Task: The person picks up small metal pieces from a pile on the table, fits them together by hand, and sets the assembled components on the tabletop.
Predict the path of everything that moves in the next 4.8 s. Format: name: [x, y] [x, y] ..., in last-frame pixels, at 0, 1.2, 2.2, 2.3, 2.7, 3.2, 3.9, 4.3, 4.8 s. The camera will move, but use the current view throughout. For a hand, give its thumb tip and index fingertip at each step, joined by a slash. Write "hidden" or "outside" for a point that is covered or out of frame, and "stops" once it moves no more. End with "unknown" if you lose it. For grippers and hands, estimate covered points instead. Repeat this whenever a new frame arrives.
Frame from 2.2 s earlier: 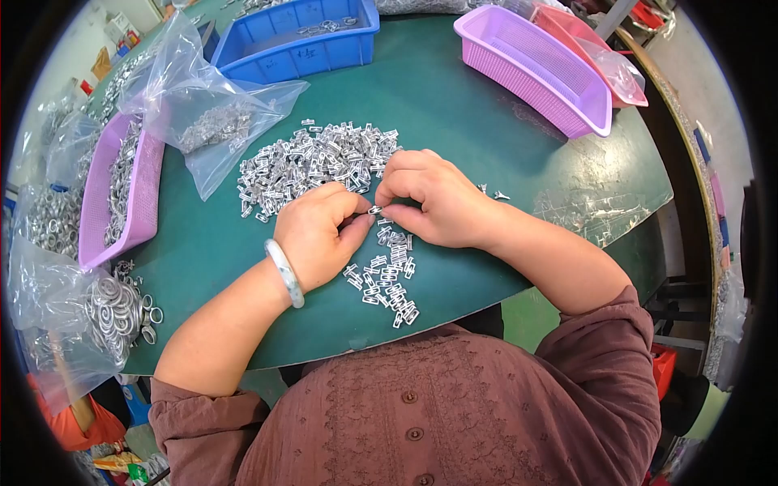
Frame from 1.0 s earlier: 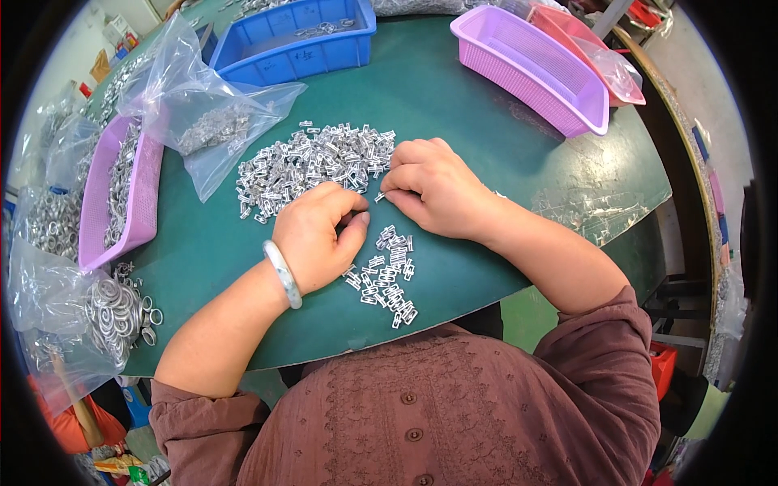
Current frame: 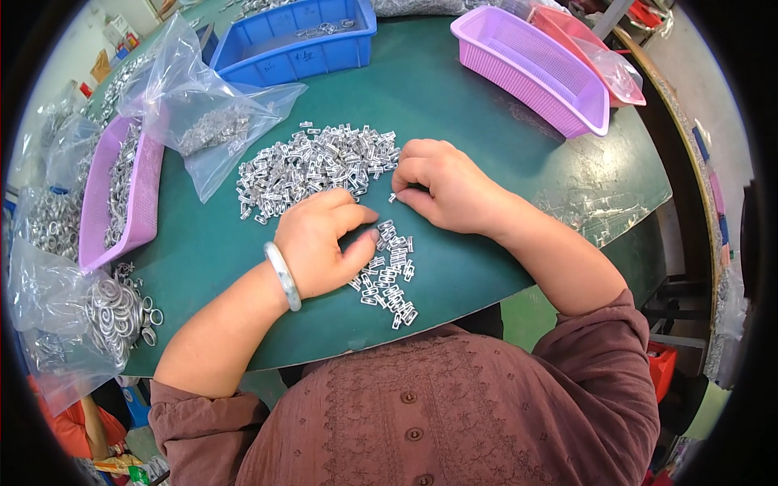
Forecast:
left hand: [367, 231]/[373, 219] [368, 231]/[376, 217] [364, 220]/[362, 207] [366, 219]/[362, 209] [363, 220]/[360, 215] [362, 222]/[361, 217] [357, 218]/[362, 212] [356, 217]/[360, 211] [362, 220]/[360, 209]
right hand: [404, 194]/[401, 190] [402, 178]/[397, 171] [389, 205]/[384, 197] [388, 209]/[383, 201] [390, 206]/[384, 193] [396, 182]/[385, 173] [384, 191]/[383, 186] [382, 201]/[376, 192] [385, 201]/[384, 199]

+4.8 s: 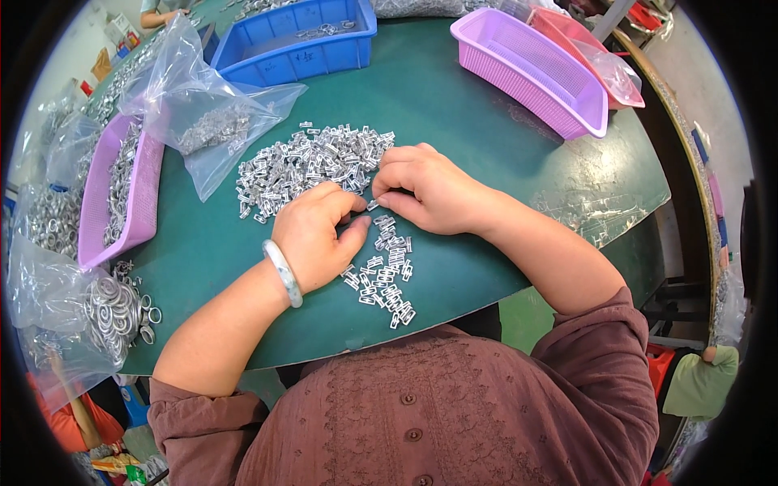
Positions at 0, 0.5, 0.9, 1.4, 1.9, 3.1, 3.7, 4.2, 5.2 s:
small silver metal piece: hidden hidden hidden [370, 190] [380, 203] [375, 218] hidden hidden hidden
small silver metal piece: hidden hidden hidden hidden hidden hidden hidden [384, 193] [371, 205]
right hand: [384, 201]/[383, 199] [391, 202]/[385, 196] [397, 212]/[393, 210] [384, 190]/[375, 183] [390, 197]/[384, 192] [392, 182]/[384, 169] [399, 185]/[386, 181] [393, 191]/[384, 185] [395, 205]/[386, 197]

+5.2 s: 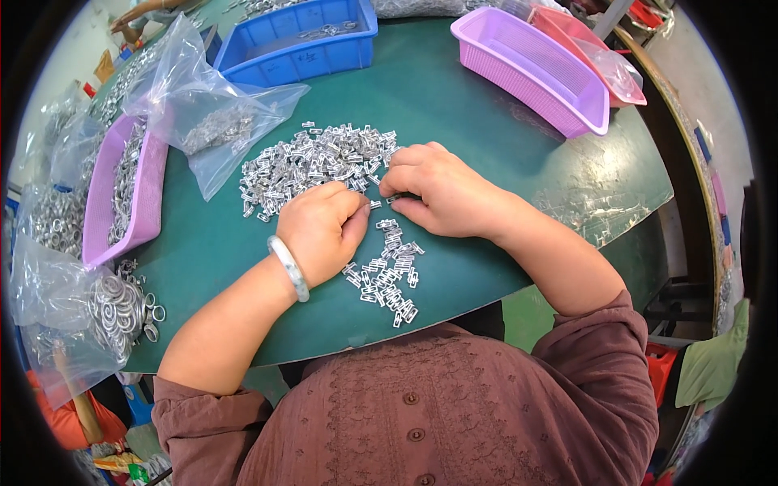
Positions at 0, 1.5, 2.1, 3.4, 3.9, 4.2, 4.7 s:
small silver metal piece: hidden hidden [385, 184] [379, 194] [377, 205] [377, 208] [382, 217]
left hand: [361, 210]/[361, 206] [370, 213]/[369, 208] [366, 215]/[366, 208] [364, 214]/[366, 208] [368, 216]/[365, 212] [365, 217]/[364, 209] [367, 225]/[369, 219]
right hand: [399, 203]/[390, 196] [398, 200]/[392, 192] [397, 192]/[399, 182] [393, 192]/[392, 186] [392, 205]/[387, 193] [396, 190]/[389, 180] [381, 187]/[383, 178]

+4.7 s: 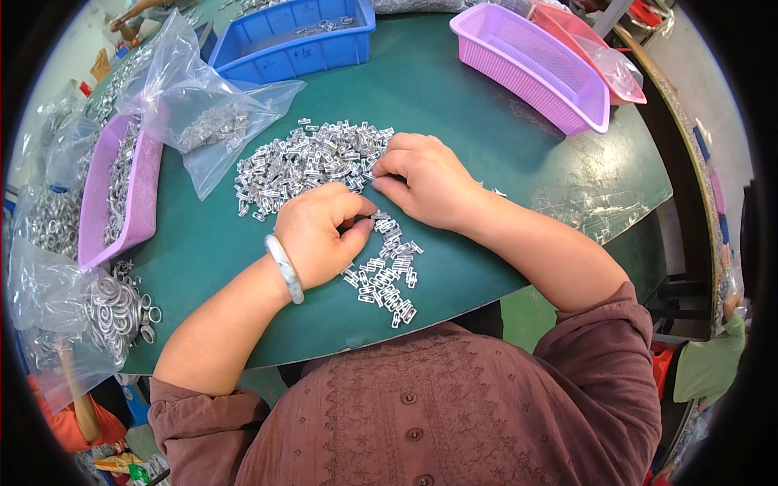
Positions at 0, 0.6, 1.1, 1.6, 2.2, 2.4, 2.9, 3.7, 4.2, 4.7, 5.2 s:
handful of small silver metal pieces: [385, 272] [385, 272] [385, 272] [385, 272] [385, 272] [385, 272] [385, 272] [385, 272] [371, 276] [370, 314] [369, 329]
small silver metal piece: hidden [373, 181] [369, 201] [372, 205] hidden hidden hidden hidden hidden hidden hidden
left hand: [364, 224]/[367, 218] [359, 209]/[362, 197] [362, 211]/[357, 205] [365, 215]/[361, 207] [379, 210]/[377, 203] [386, 210]/[384, 203] [381, 208]/[383, 203] [309, 206]/[325, 191] [365, 340]/[391, 328] [371, 288]/[403, 276] [367, 295]/[397, 281]
right hand: [378, 184]/[381, 176] [385, 181]/[388, 177] [386, 200]/[383, 192] [386, 190]/[384, 179] [401, 188]/[398, 177] [408, 185]/[404, 175] [407, 184]/[402, 172] [400, 204]/[379, 197] [375, 299]/[350, 231] [373, 324]/[362, 286] [375, 344]/[356, 325]

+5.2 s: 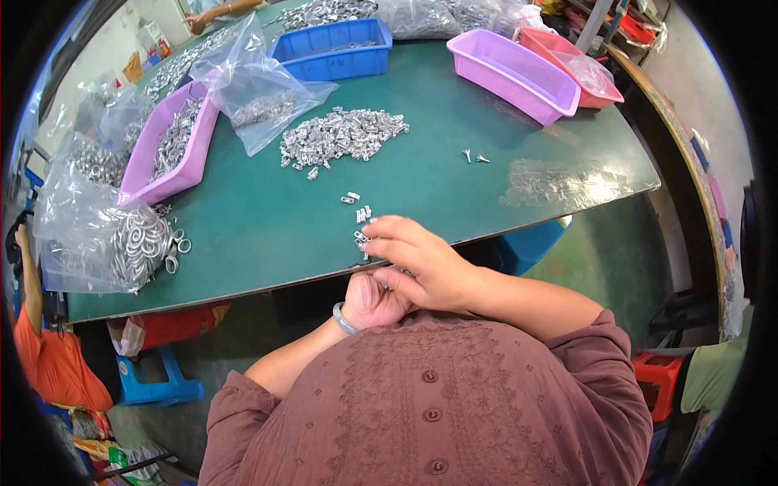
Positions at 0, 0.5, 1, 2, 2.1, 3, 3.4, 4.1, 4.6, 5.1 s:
handful of small silver metal pieces: [378, 258] [390, 280] [383, 292] [367, 319] [361, 316] [194, 46] hidden hidden hidden hidden
left hand: [378, 249]/[404, 236] [378, 245]/[414, 234] [379, 256]/[401, 245] [362, 269]/[384, 266] [358, 266]/[381, 264] [187, 32]/[198, 32] [221, 24]/[223, 32] [292, 132]/[297, 113] [330, 172]/[347, 150] [327, 196]/[333, 170]
right hand: [381, 276]/[367, 250] [361, 259]/[352, 242] [380, 297]/[374, 291] [379, 325]/[364, 316] [376, 326]/[362, 317] [347, 132]/[342, 125] [356, 127]/[349, 124] [338, 167]/[317, 147] [392, 162]/[386, 149] [384, 183]/[374, 172]

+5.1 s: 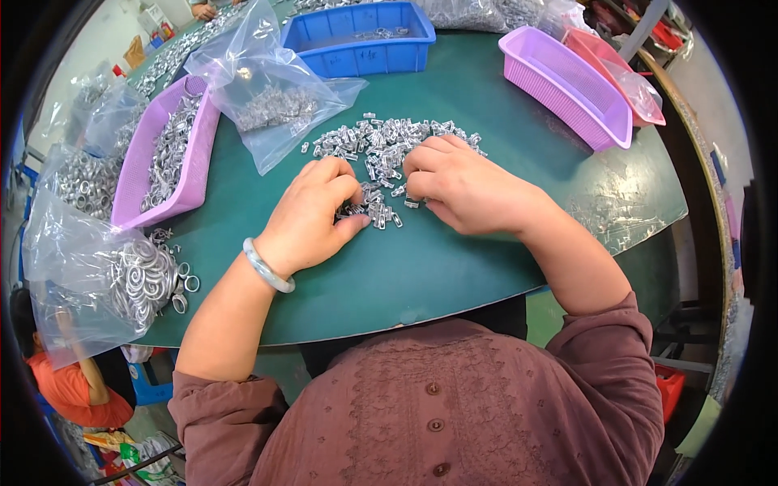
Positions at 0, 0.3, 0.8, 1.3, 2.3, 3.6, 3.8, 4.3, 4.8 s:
small silver metal piece: hidden hidden [406, 224] [395, 222] [397, 238] [400, 246] [398, 235] [397, 247] [396, 259]
small silver metal piece: hidden hidden hidden hidden hidden [413, 224] [411, 226] [406, 243] [420, 258]
left hand: [357, 226]/[366, 197] [370, 233]/[377, 213] [369, 225]/[367, 217] [380, 234]/[383, 217] [375, 245]/[374, 228] [387, 255]/[390, 243] [386, 240]/[386, 234] [388, 249]/[400, 236] [380, 238]/[388, 222]
right hand: [425, 213]/[415, 200] [408, 226]/[406, 215] [413, 223]/[404, 216] [406, 223]/[405, 218] [427, 201]/[428, 198] [425, 223]/[424, 217] [424, 224]/[427, 221] [425, 240]/[423, 233] [423, 218]/[415, 212]

